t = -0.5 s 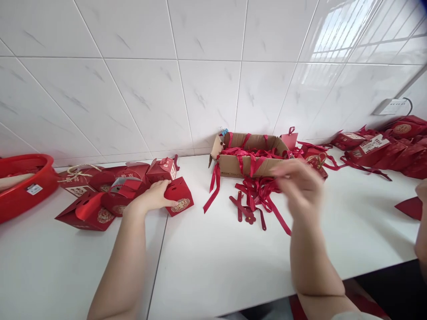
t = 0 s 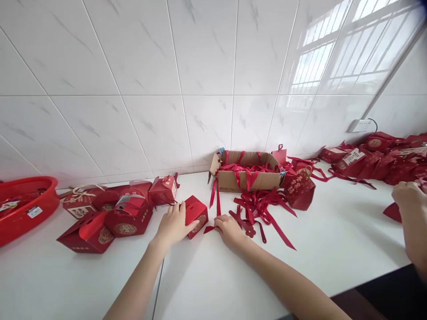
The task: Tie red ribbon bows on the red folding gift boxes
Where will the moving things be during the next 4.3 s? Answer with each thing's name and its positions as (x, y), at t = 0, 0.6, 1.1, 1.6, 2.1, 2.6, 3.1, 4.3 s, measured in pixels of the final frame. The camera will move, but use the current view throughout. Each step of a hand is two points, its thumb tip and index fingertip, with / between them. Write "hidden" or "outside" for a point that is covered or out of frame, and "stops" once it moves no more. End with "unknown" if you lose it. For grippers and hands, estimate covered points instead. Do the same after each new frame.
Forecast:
small red folding gift box: (195, 216) (206, 227) (206, 228) (208, 232) (214, 238) (219, 241) (219, 244) (215, 244)
red satin ribbon: (216, 222) (234, 240) (269, 275) (250, 266) (250, 269) (250, 269) (246, 266) (232, 275)
left hand: (197, 219)/(187, 204) (208, 232)/(193, 215) (210, 236)/(203, 228) (216, 240)/(209, 226) (225, 250)/(212, 224) (215, 233)/(220, 226) (213, 227)/(216, 231) (207, 227)/(206, 223)

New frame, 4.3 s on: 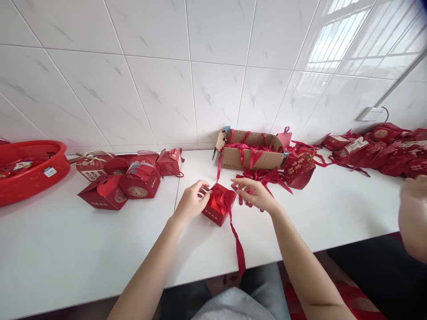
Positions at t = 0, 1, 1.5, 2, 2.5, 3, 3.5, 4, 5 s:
red satin ribbon: (233, 228) (230, 219) (231, 217) (231, 216) (231, 216) (232, 209) (238, 219) (237, 218) (240, 197)
left hand: (212, 191)/(211, 189) (207, 187)/(204, 189) (205, 187)/(207, 191) (206, 187)/(204, 182) (207, 188)/(209, 185) (199, 180)/(201, 176) (200, 159)/(200, 157) (208, 187)/(206, 190) unknown
right hand: (242, 189)/(232, 180) (223, 177)/(231, 178) (218, 189)/(220, 195) (216, 193)/(216, 199) (214, 195)/(215, 201) (236, 198)/(237, 191) (241, 238)/(244, 238) (245, 245)/(251, 252) (265, 195)/(262, 194)

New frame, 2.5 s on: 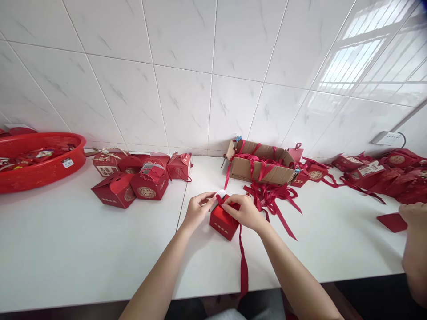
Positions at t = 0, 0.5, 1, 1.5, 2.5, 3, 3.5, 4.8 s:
red satin ribbon: (240, 229) (242, 222) (245, 233) (245, 233) (253, 212) (248, 200) (243, 201) (239, 191)
left hand: (217, 197)/(219, 193) (211, 188)/(213, 184) (217, 168)/(217, 166) (218, 196)/(215, 199) unknown
right hand: (224, 205)/(224, 212) (246, 211)/(247, 204) (247, 255)/(250, 255) (252, 263)/(257, 272) (279, 213)/(277, 211) (270, 172)/(265, 178) (241, 181)/(244, 189) (256, 152)/(253, 158)

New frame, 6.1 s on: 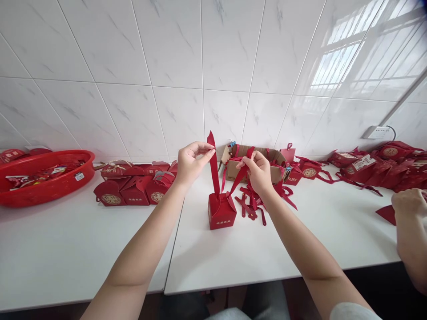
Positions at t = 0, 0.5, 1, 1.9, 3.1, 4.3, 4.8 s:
red satin ribbon: (230, 190) (230, 190) (232, 192) (232, 192) (232, 191) (233, 182) (233, 179)
left hand: (215, 152)/(213, 149) (214, 155)/(213, 154) (215, 153)/(206, 146) (216, 153)/(212, 146) (216, 145)/(214, 145) (231, 158)/(231, 163) (221, 154)/(224, 155)
right hand: (244, 157)/(251, 163) (242, 156)/(241, 150) (244, 152)/(250, 149) (248, 147)/(248, 148) (247, 146)/(248, 148) (234, 149)/(235, 153) (233, 162)/(233, 167)

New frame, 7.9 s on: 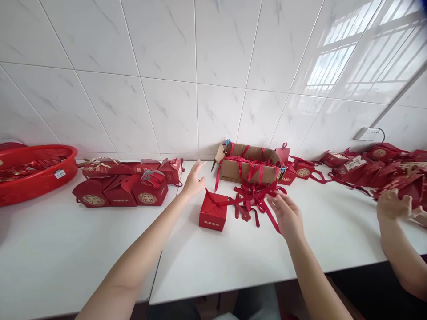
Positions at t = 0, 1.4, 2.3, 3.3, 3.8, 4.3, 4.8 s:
left hand: (204, 178)/(207, 165) (211, 204)/(202, 210) (211, 206)/(203, 211) (218, 200)/(219, 200) (219, 201)/(219, 196) (220, 206)/(218, 198) (212, 208)/(206, 216)
right hand: (277, 197)/(276, 195) (225, 203)/(229, 207) (230, 203)/(228, 211) (222, 204)/(217, 203) (222, 208)/(218, 205) (225, 207)/(223, 208) (230, 208)/(229, 209)

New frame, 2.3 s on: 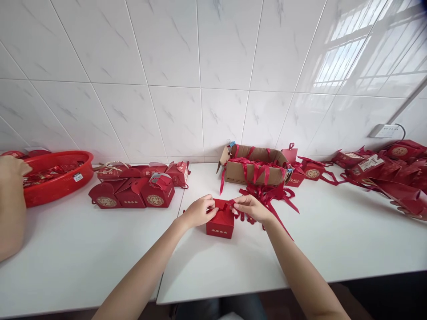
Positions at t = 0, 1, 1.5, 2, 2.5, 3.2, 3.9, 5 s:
small red folding gift box: (220, 221) (220, 221) (220, 221) (220, 221) (220, 221) (236, 229) (228, 234) (226, 233)
red satin ribbon: (225, 206) (225, 203) (225, 205) (228, 205) (229, 207) (234, 211) (228, 208) (225, 210)
left hand: (216, 208)/(208, 213) (222, 202)/(224, 202) (224, 203)/(223, 198) (225, 208)/(222, 200) (217, 210)/(211, 218) (221, 218)/(216, 220) (238, 203)/(234, 202) (225, 211)/(225, 213)
right hand: (234, 206)/(233, 213) (227, 206)/(222, 205) (227, 210)/(223, 207) (230, 209)/(228, 211) (234, 210)/(234, 211) (238, 209)/(237, 212) (229, 216)/(229, 222) (228, 215)/(227, 211)

